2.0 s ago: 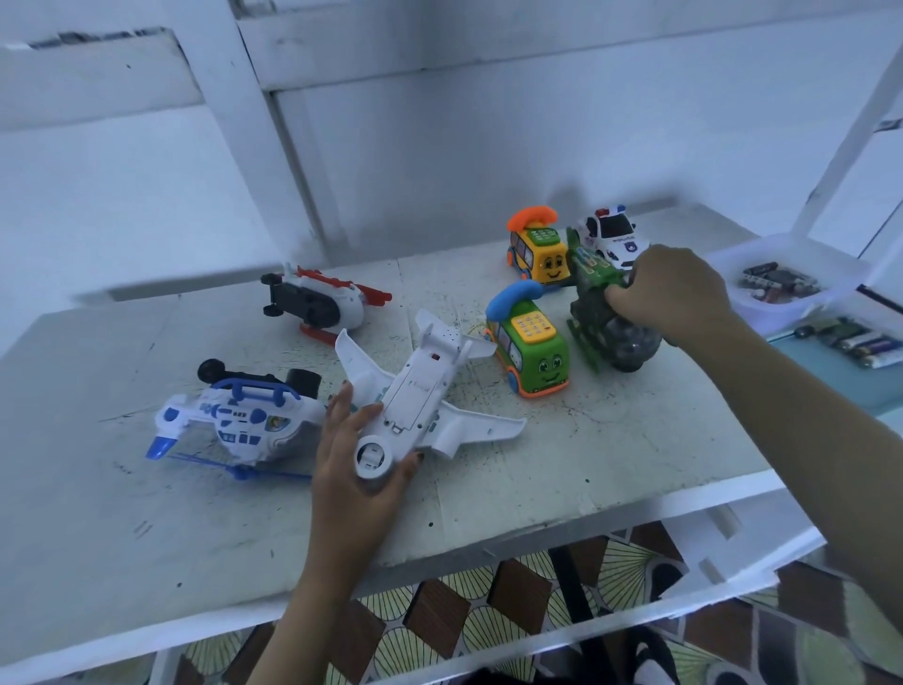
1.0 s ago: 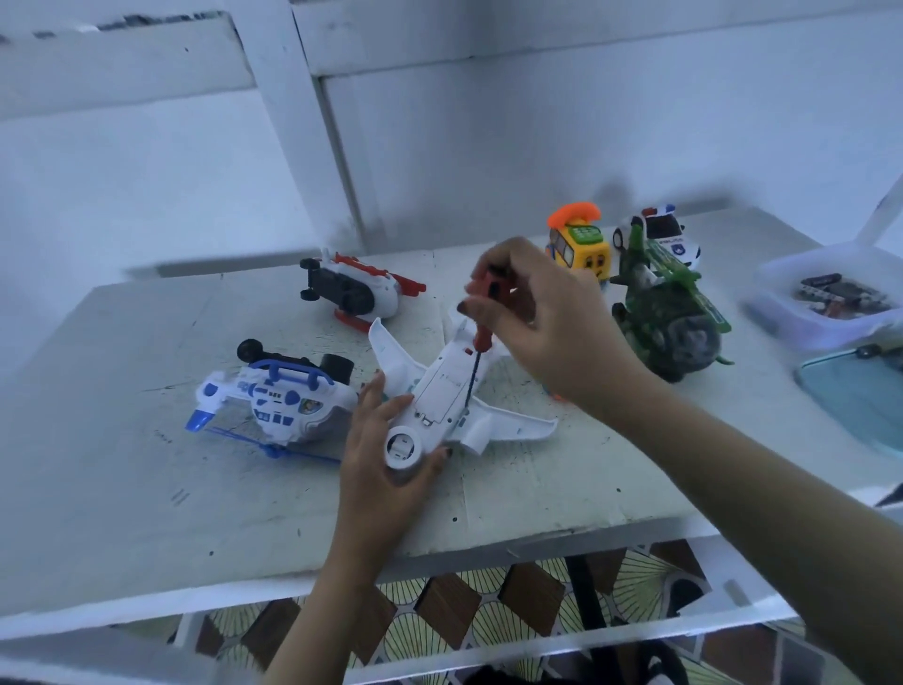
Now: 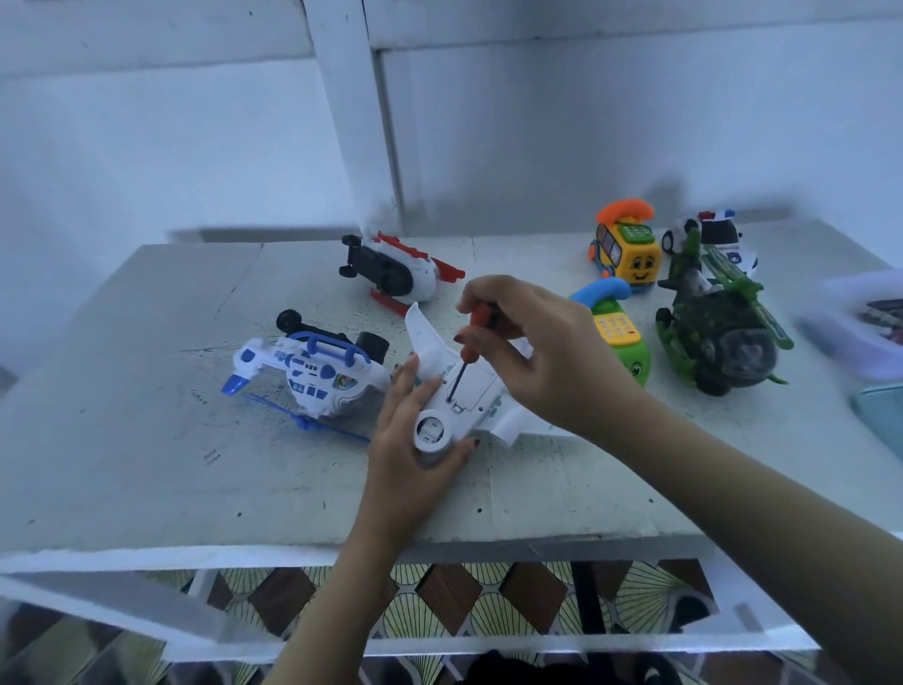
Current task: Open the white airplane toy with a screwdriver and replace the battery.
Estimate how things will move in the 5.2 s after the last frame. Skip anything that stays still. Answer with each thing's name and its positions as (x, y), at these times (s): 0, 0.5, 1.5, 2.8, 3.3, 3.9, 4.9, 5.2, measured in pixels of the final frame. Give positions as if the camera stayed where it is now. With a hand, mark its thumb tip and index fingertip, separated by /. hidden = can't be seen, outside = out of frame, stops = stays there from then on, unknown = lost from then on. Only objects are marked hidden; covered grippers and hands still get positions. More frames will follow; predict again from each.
red-handled screwdriver: (471, 347) (457, 339) (505, 349) (487, 372) (497, 361) (479, 366) (489, 353) (492, 355)
left hand: (470, 434)/(439, 372) (469, 433)/(440, 373) (474, 437)/(451, 384) (474, 446)/(455, 388) stops
right hand: (462, 324)/(465, 303) (467, 302)/(429, 277) (507, 288)/(522, 238) (498, 353)/(471, 305) (508, 334)/(498, 249) (483, 350)/(448, 307) (468, 306)/(491, 303) (490, 323)/(496, 329)

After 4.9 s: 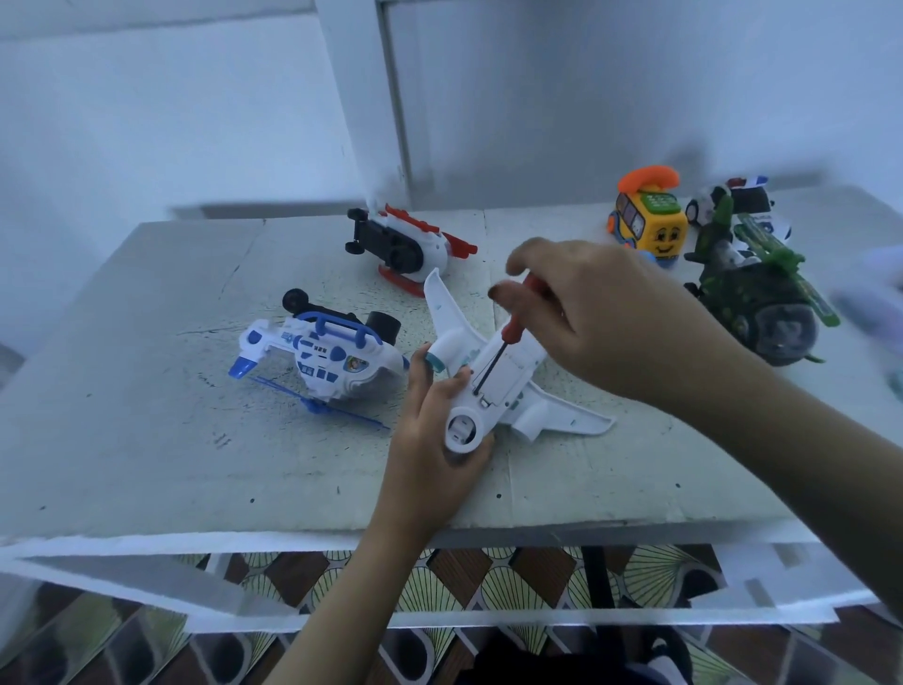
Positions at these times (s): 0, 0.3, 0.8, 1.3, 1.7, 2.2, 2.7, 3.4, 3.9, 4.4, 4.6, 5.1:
white toy airplane: (498, 377) (499, 377) (500, 377) (501, 374) (501, 373) (502, 373) (502, 372) (499, 370) (497, 366) (497, 364) (487, 321) (556, 174)
red-handled screwdriver: (512, 332) (515, 334) (512, 339) (495, 325) (493, 319) (506, 325) (500, 333) (537, 299) (623, 380) (619, 392) stops
left hand: (490, 431)/(471, 372) (493, 427)/(470, 373) (494, 429)/(472, 374) (490, 432)/(471, 378) (494, 429)/(472, 374) (494, 431)/(472, 376) (496, 427)/(471, 376) (495, 430)/(471, 371) (483, 434)/(461, 377) (498, 424)/(463, 368) (490, 389)/(447, 333) (581, 223)/(534, 187)
right hand: (492, 281)/(513, 278) (514, 299)/(519, 306) (513, 281)/(519, 299) (462, 274)/(495, 285) (494, 257)/(479, 223) (467, 279)/(532, 289) (497, 269)/(483, 273) (559, 268)/(546, 275) (622, 395)/(618, 357) (629, 418)/(626, 396) (675, 364)/(669, 328) (580, 238)/(538, 230)

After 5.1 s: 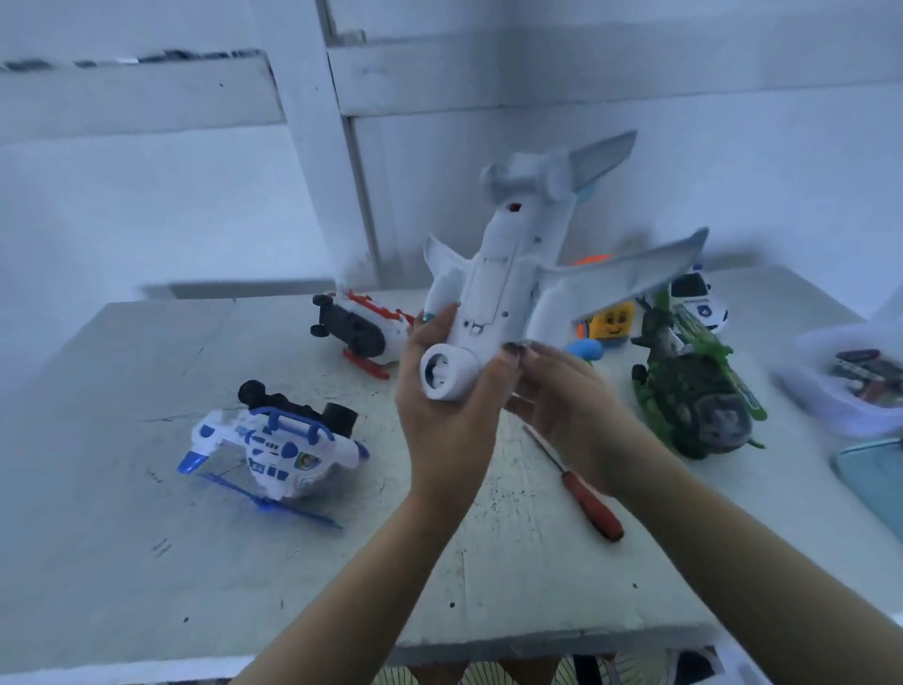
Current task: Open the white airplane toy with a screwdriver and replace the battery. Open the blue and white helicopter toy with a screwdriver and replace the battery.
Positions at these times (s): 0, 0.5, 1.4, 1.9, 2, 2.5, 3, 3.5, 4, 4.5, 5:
white toy airplane: (498, 282) (512, 165) (490, 276) (483, 275) (478, 302) stops
blue and white toy helicopter: (286, 448) (286, 448) (286, 448) (286, 448) (286, 448) (287, 451) (347, 444) (382, 430) (388, 404) (398, 409) (391, 405)
red-handled screwdriver: (574, 484) (574, 484) (574, 484) (574, 484) (574, 484) (574, 484) (574, 484) (574, 484) (573, 481) (569, 476) (446, 393)
black battery cover: hidden hidden hidden hidden hidden hidden (330, 410) (366, 423) (383, 406) (393, 411) (386, 407)
left hand: (509, 347)/(468, 309) (520, 235)/(464, 199) (502, 319)/(478, 311) (435, 335)/(432, 303) (373, 343)/(377, 313) (271, 460)/(265, 417) (294, 458)/(231, 405) (362, 474)/(347, 431) (369, 455)/(341, 415) (378, 465)/(350, 426) (379, 466)/(342, 433)
right hand: (515, 353)/(480, 339) (488, 215)/(512, 222) (494, 311)/(511, 310) (463, 327)/(486, 337) (435, 358)/(460, 368) (302, 459)/(344, 459) (393, 445)/(402, 410) (451, 433)/(443, 394) (562, 482)/(586, 469) (570, 471)/(582, 472) (450, 378)/(447, 338)

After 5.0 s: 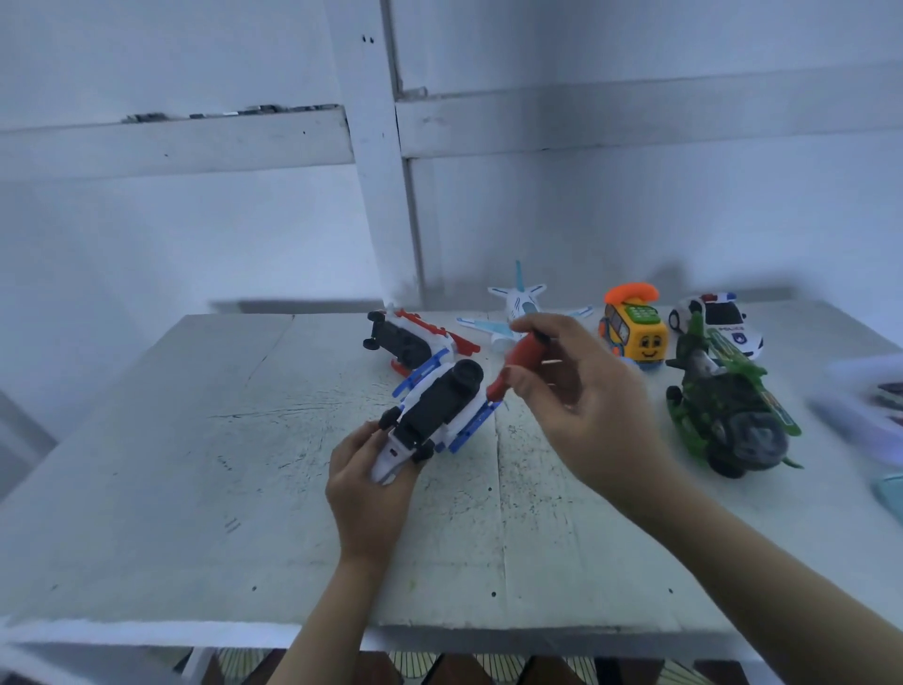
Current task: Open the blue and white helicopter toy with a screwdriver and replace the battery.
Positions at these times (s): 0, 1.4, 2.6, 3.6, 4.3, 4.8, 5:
red-handled screwdriver: (499, 387) (439, 375) (434, 367) (424, 367) (416, 369) (415, 368) (407, 366)
right hand: (505, 371)/(505, 336) (447, 367)/(441, 338) (426, 322)/(425, 292) (435, 322)/(412, 306) (419, 331)/(396, 294) (418, 338)/(397, 308) (379, 363)/(382, 322)

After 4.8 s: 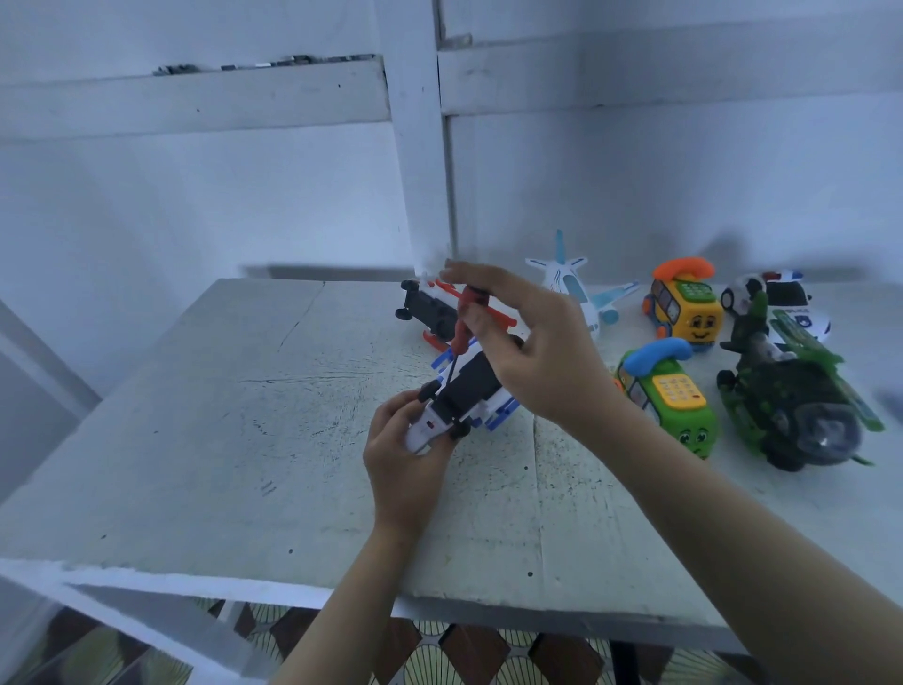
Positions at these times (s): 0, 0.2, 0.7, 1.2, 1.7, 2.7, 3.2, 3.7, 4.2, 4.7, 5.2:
blue and white toy helicopter: (470, 387) (469, 389) (471, 385) (468, 383) (461, 370) (453, 372) (463, 379) (477, 358) (698, 246) outside outside
red-handled screwdriver: (460, 342) (454, 340) (463, 340) (486, 352) (504, 390) (541, 339) (545, 360) (618, 361) (874, 314) outside outside
black battery cover: (470, 386) (469, 389) (471, 383) (465, 385) (460, 373) (477, 323) (499, 342) (518, 318) (775, 217) outside outside
red and black battery: hidden hidden hidden hidden hidden (455, 377) (468, 390) (490, 367) (750, 251) outside outside
white battery: hidden hidden hidden hidden hidden (443, 371) (455, 382) (468, 360) (710, 243) outside outside
left hand: (459, 430)/(433, 403) (458, 431)/(433, 403) (458, 427)/(432, 402) (457, 425)/(429, 400) (455, 425)/(423, 400) (452, 421)/(417, 394) (462, 432)/(430, 407) (474, 408)/(437, 386) (658, 294)/(641, 257) outside outside
right hand: (465, 310)/(444, 277) (426, 336)/(429, 291) (462, 305)/(453, 268) (474, 350)/(483, 331) (492, 383)/(497, 386) (537, 346)/(526, 325) (541, 367)/(529, 339) (618, 369)/(602, 352) (897, 322)/(852, 295) outside outside

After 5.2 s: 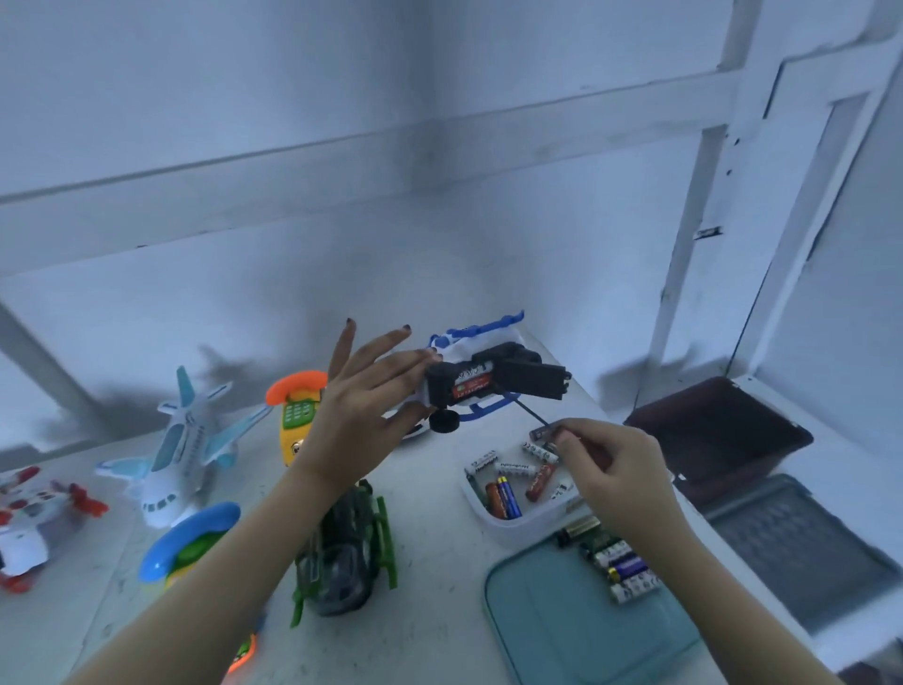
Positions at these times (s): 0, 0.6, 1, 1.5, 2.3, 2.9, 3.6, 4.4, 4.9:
blue and white toy helicopter: (473, 370) (505, 372) (505, 375) (499, 357) (503, 366) (506, 370) (505, 369) (495, 364) (503, 378)
red-handled screwdriver: (553, 429) (556, 429) (555, 437) (536, 436) (601, 439) (592, 410) (561, 423) (547, 435) (569, 447)
black battery cover: (533, 379) (561, 385) (561, 385) (552, 359) (557, 373) (568, 372) (567, 384) (551, 378) (544, 421)
red and black battery: (473, 384) (518, 371) (517, 385) (518, 370) (562, 457) stops
white battery: (473, 371) (505, 371) (506, 376) (502, 360) (508, 368) (509, 372) (524, 487) stops
left hand: (422, 387)/(427, 359) (459, 380)/(462, 355) (468, 392)/(465, 362) (469, 381)/(458, 353) (461, 393)/(462, 360) (466, 389)/(459, 359) (468, 384)/(466, 361) (461, 379)/(462, 359) (467, 405)/(483, 387)
right hand: (563, 438)/(545, 446) (561, 431)/(542, 435) (563, 439)/(546, 451) (533, 437)/(528, 447) (603, 445)/(590, 452) (596, 419)/(579, 427) (564, 420)/(543, 431) (552, 440)/(535, 449) (563, 438)/(543, 453)

